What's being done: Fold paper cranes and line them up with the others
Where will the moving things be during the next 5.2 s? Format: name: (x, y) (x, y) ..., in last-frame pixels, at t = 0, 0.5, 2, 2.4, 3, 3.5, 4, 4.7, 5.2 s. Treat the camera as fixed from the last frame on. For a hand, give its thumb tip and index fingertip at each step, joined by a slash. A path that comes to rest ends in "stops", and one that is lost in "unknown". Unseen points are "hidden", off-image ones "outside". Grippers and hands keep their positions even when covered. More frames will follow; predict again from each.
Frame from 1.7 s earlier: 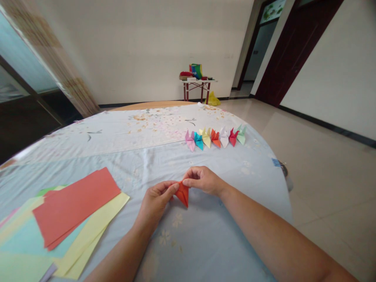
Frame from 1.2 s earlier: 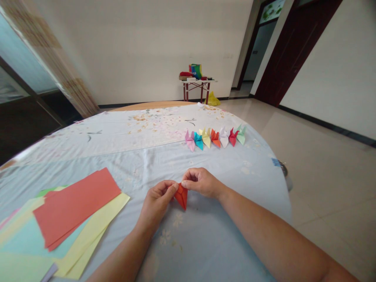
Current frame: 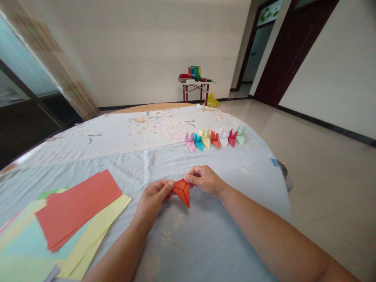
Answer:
orange-red folded origami paper: (182, 190) (181, 190) (178, 198) (181, 190) (177, 189) (174, 185) (174, 188) (174, 185) (175, 185)
left hand: (175, 182)/(177, 186) (176, 182)/(177, 186) (182, 186)/(180, 189) (177, 190)/(182, 182) (175, 183)/(177, 179) (167, 178)/(168, 174) (169, 179)/(168, 177) (169, 180)/(170, 176) (171, 181)/(172, 177)
right hand: (184, 179)/(186, 182) (183, 177)/(185, 181) (179, 185)/(178, 189) (183, 176)/(181, 181) (181, 187)/(181, 179) (184, 181)/(180, 178) (185, 197)/(178, 183) (184, 186)/(178, 185) (186, 186)/(184, 186)

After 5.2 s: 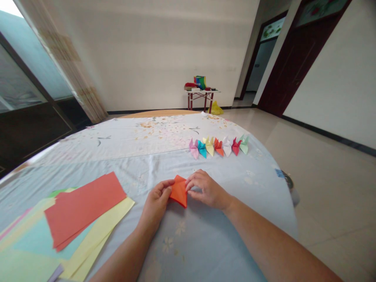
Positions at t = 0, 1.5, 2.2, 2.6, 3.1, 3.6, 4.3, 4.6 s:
orange-red folded origami paper: (179, 190) (183, 196) (186, 201) (183, 197) (184, 200) (180, 196) (181, 199) (182, 201)
left hand: (175, 187)/(176, 183) (182, 193)/(180, 187) (186, 194)/(184, 191) (183, 191)/(185, 190) (182, 193)/(185, 191) (180, 188)/(180, 187) (182, 189)/(184, 192) (187, 194)/(185, 194)
right hand: (189, 193)/(188, 193) (191, 182)/(192, 182) (186, 191)/(184, 190) (187, 189)/(185, 185) (189, 190)/(187, 192) (188, 183)/(185, 187) (185, 188)/(188, 191) (185, 188)/(188, 192)

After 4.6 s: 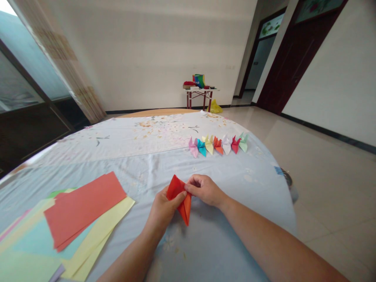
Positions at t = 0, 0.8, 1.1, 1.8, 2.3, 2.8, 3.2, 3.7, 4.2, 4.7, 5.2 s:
orange-red folded origami paper: (182, 199) (185, 207) (184, 205) (184, 206) (186, 210) (186, 209) (186, 210) (187, 211) (183, 206) (185, 207) (177, 197)
left hand: (187, 193)/(185, 193) (190, 202)/(187, 203) (186, 198)/(188, 197) (192, 201)/(188, 201) (195, 205)/(190, 205) (195, 206)/(190, 204) (195, 207)/(190, 206) (194, 208)/(189, 207) (191, 203)/(188, 201) (191, 203)/(188, 202) (185, 190)/(182, 194)
right hand: (185, 187)/(188, 190) (185, 190)/(184, 188) (188, 189)/(186, 188) (189, 185)/(184, 182) (188, 186)/(187, 187) (190, 180)/(186, 186) (188, 185)/(186, 186) (188, 184)/(187, 186) (185, 192)/(185, 189) (185, 188)/(187, 188) (184, 191)/(187, 194)

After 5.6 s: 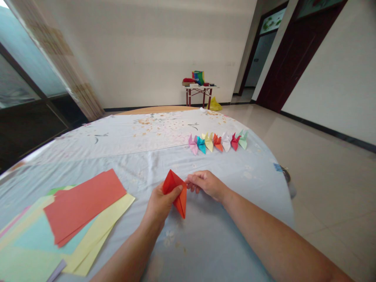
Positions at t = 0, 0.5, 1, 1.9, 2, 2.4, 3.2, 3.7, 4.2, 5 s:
orange-red folded origami paper: (176, 193) (184, 182) (184, 188) (184, 194) (184, 194) (188, 195) (190, 190) (189, 191) (189, 193) (190, 199)
left hand: (184, 187)/(183, 189) (173, 179)/(187, 179) (182, 183)/(185, 181) (185, 185)/(184, 184) (186, 186)/(184, 184) (189, 187)/(183, 181) (190, 191)/(187, 187) (192, 193)/(188, 188) (193, 193)/(189, 190) (188, 202)/(183, 200)
right hand: (187, 177)/(186, 187) (188, 177)/(191, 181) (186, 182)/(190, 184) (184, 186)/(186, 187) (184, 186)/(186, 187) (185, 182)/(186, 184) (188, 179)/(189, 181) (187, 180)/(187, 182) (184, 186)/(184, 188) (182, 196)/(189, 191)

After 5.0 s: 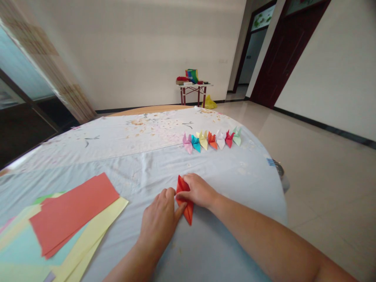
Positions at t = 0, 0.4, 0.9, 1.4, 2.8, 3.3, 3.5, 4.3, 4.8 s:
left hand: (183, 203)/(178, 200) (183, 209)/(182, 203) (183, 209)/(187, 197) (182, 209)/(187, 199) (180, 211)/(188, 197) (182, 211)/(188, 199) (183, 210)/(187, 198) (193, 234)/(191, 210) (202, 230)/(195, 203)
right hand: (176, 196)/(183, 191) (178, 194)/(183, 172) (186, 192)/(184, 186) (189, 187)/(184, 185) (176, 186)/(182, 172) (179, 176)/(182, 171) (180, 171)/(183, 169) (181, 185)/(184, 177) (180, 186)/(184, 176)

